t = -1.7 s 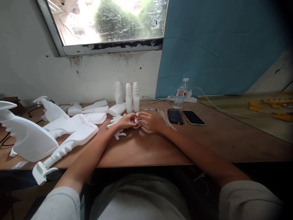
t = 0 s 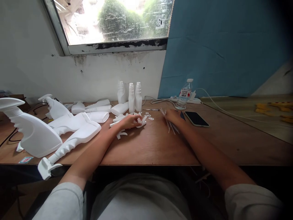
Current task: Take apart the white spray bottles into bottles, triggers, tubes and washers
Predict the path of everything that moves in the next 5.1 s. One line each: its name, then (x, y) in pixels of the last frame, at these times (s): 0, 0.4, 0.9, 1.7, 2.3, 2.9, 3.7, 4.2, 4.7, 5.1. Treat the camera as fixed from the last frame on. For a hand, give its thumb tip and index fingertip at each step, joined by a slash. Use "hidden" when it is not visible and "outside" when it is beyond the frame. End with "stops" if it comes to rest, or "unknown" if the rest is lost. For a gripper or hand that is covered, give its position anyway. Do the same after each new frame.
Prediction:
white plastic spray bottle body: (99, 109) (99, 109) (99, 109) (99, 109) (99, 109) (96, 108) (98, 90) (97, 85) (101, 84) (123, 89)
white spray trigger head: (141, 123) (141, 123) (142, 122) (142, 122) (141, 123) (141, 122) (143, 119) (145, 122) (145, 121) (153, 106)
thin white dip tube: (165, 116) (166, 99) (165, 94) (157, 99) (143, 105) (150, 103) (128, 100) (129, 104) (131, 105) hidden
left hand: (142, 125)/(142, 121) (142, 125)/(142, 121) (142, 125)/(143, 120) (141, 125)/(143, 120) (142, 125)/(141, 123) (111, 107)/(110, 101) (98, 86)/(89, 81) (83, 83)/(81, 83) (89, 79)/(85, 77) (116, 82)/(109, 83)
right hand: (165, 117)/(166, 117) (165, 105)/(165, 104) (150, 110)/(152, 111) (142, 115)/(141, 117) (141, 116)/(142, 120) (142, 117)/(141, 119) (142, 121)/(140, 116) (144, 122)/(142, 120) (143, 121)/(141, 118) (150, 106)/(158, 98)

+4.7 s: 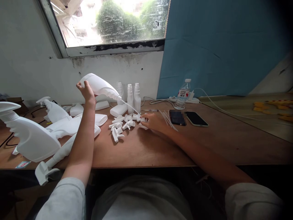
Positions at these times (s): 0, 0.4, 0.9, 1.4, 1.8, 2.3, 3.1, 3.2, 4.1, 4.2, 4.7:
white plastic spray bottle body: (99, 86) (121, 91) (132, 101) (147, 107) (138, 116) (134, 118) (135, 119) (135, 120) (137, 120) stops
white spray trigger head: (144, 122) (152, 107) (161, 87) (158, 70) (142, 83) (136, 88) stops
left hand: (86, 81)/(82, 80) (113, 83)/(107, 84) (121, 101)/(122, 101) unknown
right hand: (142, 122)/(140, 119) (148, 107)/(156, 98) (170, 86)/(163, 89) (157, 76)/(154, 79) (141, 88)/(139, 91) (134, 96)/(133, 92) (133, 96)/(132, 94) (133, 96)/(132, 94) (129, 97)/(133, 95) (130, 98)/(135, 96) (134, 96)/(133, 96)

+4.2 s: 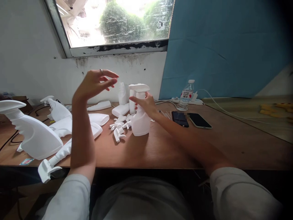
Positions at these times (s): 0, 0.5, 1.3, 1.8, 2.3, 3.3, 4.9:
white plastic spray bottle body: (141, 120) (140, 120) (140, 120) (138, 110) (70, 90) (81, 112) (81, 112)
white spray trigger head: (140, 89) (139, 89) (140, 89) (130, 81) (66, 78) hidden hidden
left hand: (117, 82)/(117, 79) (130, 83)/(132, 79) (138, 83)/(133, 86) (128, 87)/(126, 82) (71, 83)/(65, 76) (95, 103)/(92, 101) (109, 111)/(106, 105)
right hand: (132, 98)/(138, 96) (136, 96)/(135, 96) (132, 99)/(136, 101) (136, 92)/(137, 88) (159, 73)/(161, 73) (160, 75)/(162, 75) (155, 117)/(154, 118)

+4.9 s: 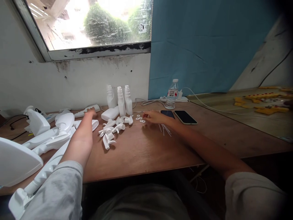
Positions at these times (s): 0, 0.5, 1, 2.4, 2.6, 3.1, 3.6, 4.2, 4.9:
white plastic spray bottle body: (91, 109) (91, 109) (89, 107) (99, 107) (102, 110) (98, 111) stops
white spray trigger head: (120, 128) (120, 128) (120, 128) (120, 128) (120, 128) (120, 127) (132, 132) (131, 133) (131, 134)
small white ring washer: (142, 121) (142, 121) (142, 121) (142, 121) (142, 121) (141, 122) (135, 121) (132, 128) hidden
left hand: (98, 115)/(95, 109) (99, 115)/(94, 109) (97, 112)/(93, 108) (103, 108)/(99, 110) (107, 107)/(104, 108) (121, 130)/(125, 125) (134, 134)/(134, 128) (134, 134)/(132, 127) (134, 133)/(132, 132)
right hand: (144, 119)/(143, 119) (145, 121)/(144, 122) (147, 122)/(144, 122) (146, 124)/(144, 124) (146, 123)/(144, 124) (145, 124)/(145, 125) (136, 121)/(135, 122) (135, 132)/(134, 130) (136, 132)/(133, 132)

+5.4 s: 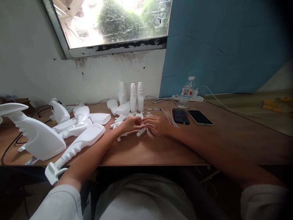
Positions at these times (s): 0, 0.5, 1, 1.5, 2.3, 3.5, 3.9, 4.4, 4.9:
thin white dip tube: hidden hidden hidden (171, 118) (160, 100) (153, 99) (154, 99) (144, 103) (144, 100)
left hand: (145, 128)/(142, 124) (145, 129)/(143, 121) (145, 129)/(146, 125) (147, 129)/(145, 127) (148, 130)/(147, 126) (147, 130)/(147, 126) (147, 130)/(147, 126) (147, 130)/(147, 127) (125, 106)/(126, 104)
right hand: (146, 126)/(143, 126) (144, 128)/(142, 126) (166, 114)/(169, 115) (170, 120)/(171, 119) (155, 109)/(156, 109) (147, 116)/(148, 117) (146, 121)/(147, 123) (144, 123)/(148, 127) (145, 123)/(145, 127)

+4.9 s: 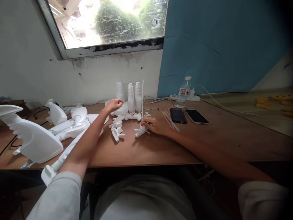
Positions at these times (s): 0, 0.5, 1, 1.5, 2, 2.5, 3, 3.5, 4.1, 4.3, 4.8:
white plastic spray bottle body: (108, 104) (111, 105) (105, 99) (109, 95) (126, 109) (127, 118) (131, 119) (121, 125) (114, 133) (117, 131) (121, 131)
white spray trigger head: (141, 131) (140, 129) (141, 131) (141, 129) (150, 83) (132, 90) (130, 86) (133, 88) stops
thin white dip tube: (142, 101) (139, 106) (124, 112) (127, 109) hidden hidden hidden hidden hidden hidden hidden
left hand: (124, 106)/(124, 105) (112, 116)/(117, 110) (109, 100)/(108, 95) (115, 98)/(117, 90) (133, 101)/(134, 98) (133, 103)/(132, 103) (124, 91)/(128, 89) (133, 90)/(134, 86) (131, 90)/(131, 90) (131, 90)/(129, 91) (130, 90)/(128, 92)
right hand: (143, 124)/(144, 127) (142, 131)/(141, 124) (142, 132)/(137, 124) (142, 128)/(138, 121) (152, 68)/(148, 80) (141, 93)/(136, 86) (133, 94)/(131, 91) (134, 95)/(132, 96) (129, 97)/(130, 98) (130, 98)/(131, 96) (131, 96)/(131, 95)

